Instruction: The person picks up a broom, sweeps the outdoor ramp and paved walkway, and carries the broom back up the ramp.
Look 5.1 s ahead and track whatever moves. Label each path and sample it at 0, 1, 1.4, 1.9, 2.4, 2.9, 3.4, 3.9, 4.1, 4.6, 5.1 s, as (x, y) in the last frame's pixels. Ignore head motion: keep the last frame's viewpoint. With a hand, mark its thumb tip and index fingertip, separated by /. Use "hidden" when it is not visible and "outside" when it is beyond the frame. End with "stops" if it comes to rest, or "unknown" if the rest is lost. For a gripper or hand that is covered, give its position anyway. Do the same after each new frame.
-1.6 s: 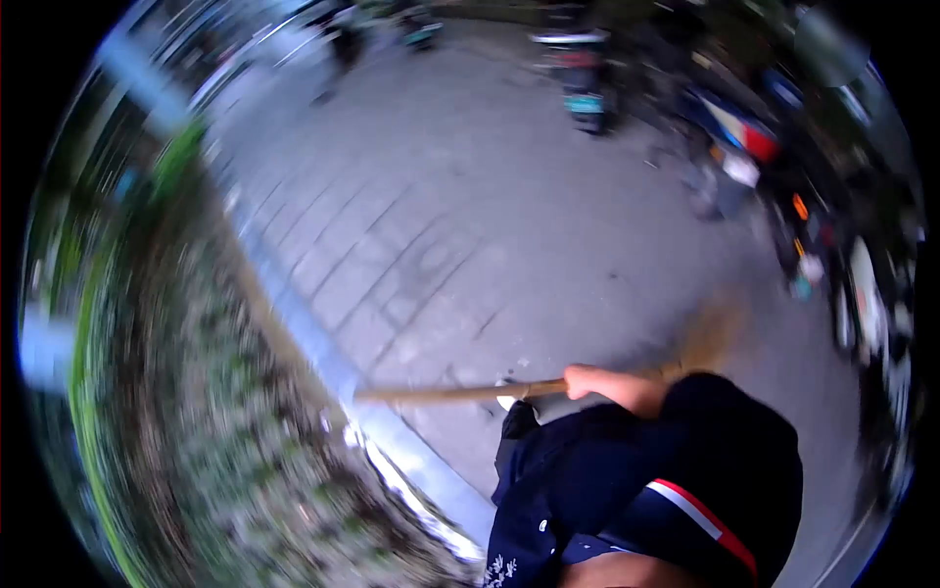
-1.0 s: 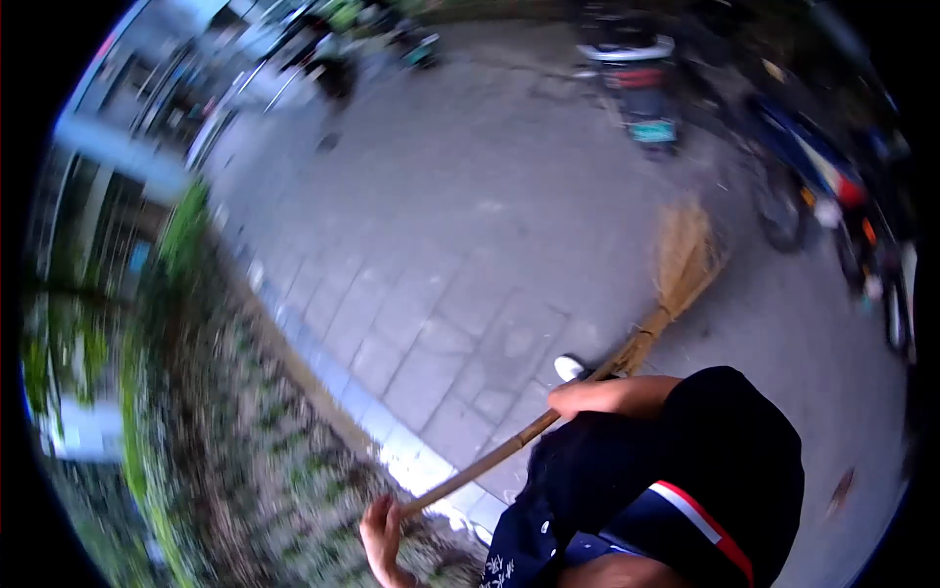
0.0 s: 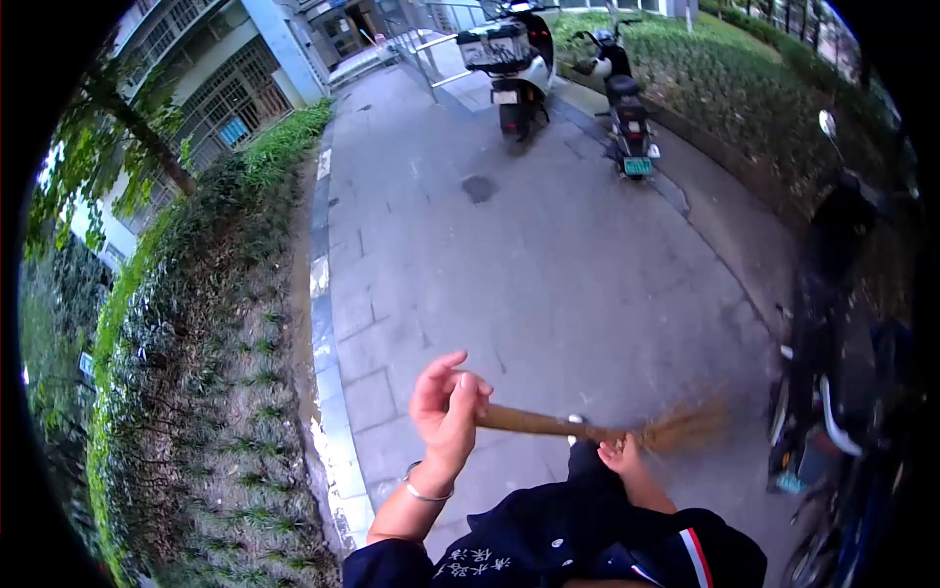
bamboo-handled straw broom: (614, 437) (527, 91) (445, 47) (404, 49) (393, 45) (385, 44) (397, 38) (403, 31) (408, 31) (427, 24) (444, 19)
left hand: (468, 379)/(462, 356) (371, 191)/(374, 196) (375, 265)/(374, 273) (349, 189)/(349, 194) (362, 161)/(363, 164) (345, 128)/(344, 131) (370, 81)/(375, 81) (383, 67)/(388, 67) (390, 62)/(395, 61) (407, 46)/(411, 47) (428, 40)/(432, 41)
right hand: (631, 428)/(614, 437) (529, 98)/(529, 101) (438, 54)/(440, 53) (402, 54)/(403, 52) (391, 49)/(391, 47) (384, 48)/(384, 46) (395, 41)/(395, 40) (404, 34)/(404, 33) (411, 33)/(411, 32) (430, 25)/(429, 24) (447, 21)/(447, 20)

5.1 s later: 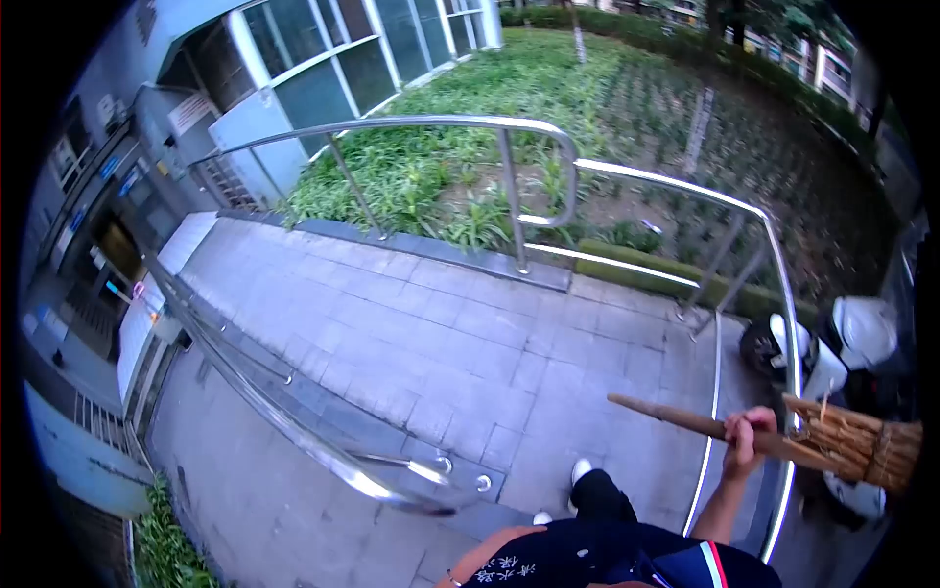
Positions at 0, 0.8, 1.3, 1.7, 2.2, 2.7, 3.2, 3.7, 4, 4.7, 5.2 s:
bamboo-handled straw broom: (781, 445) (485, 152) (378, 146) (300, 167) (256, 174) (232, 181) (199, 174) (193, 130) (205, 134) (329, 150) (329, 150)
left hand: (544, 531)/(552, 512) (428, 338)/(434, 336) (350, 255)/(346, 256) (297, 191)/(286, 187) (248, 198)/(246, 200) (232, 214)/(230, 217) (200, 217)/(193, 217) (205, 218)/(202, 219) (202, 246)/(201, 252) (186, 232)/(185, 236) (183, 231)/(183, 235)
right hand: (744, 420)/(752, 419) (459, 166)/(462, 161) (361, 162)/(364, 160) (288, 180)/(290, 177) (257, 166)/(257, 165) (240, 137)/(242, 140) (207, 138)/(210, 132) (196, 115)/(199, 112) (203, 119)/(205, 115) (227, 147)/(232, 143) (181, 179)/(180, 180)

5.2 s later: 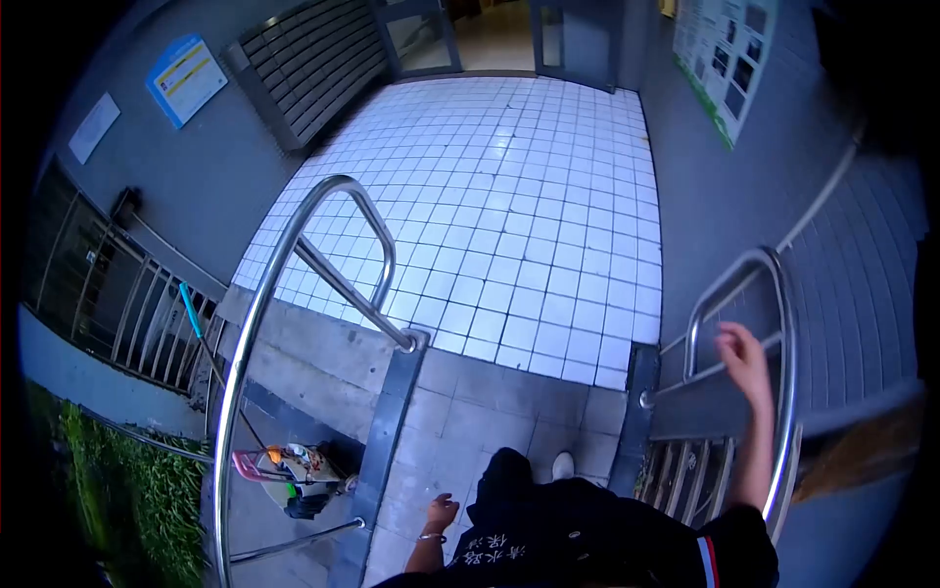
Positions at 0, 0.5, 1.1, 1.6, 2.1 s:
left hand: (456, 503)/(449, 495) (440, 428)/(422, 432) (267, 316)/(274, 321) (268, 302)/(279, 308) (276, 296)/(287, 309)
right hand: (720, 347)/(719, 332) (584, 298)/(582, 291) (523, 179)/(525, 179) (377, 155)/(373, 159) (340, 186)/(339, 191)

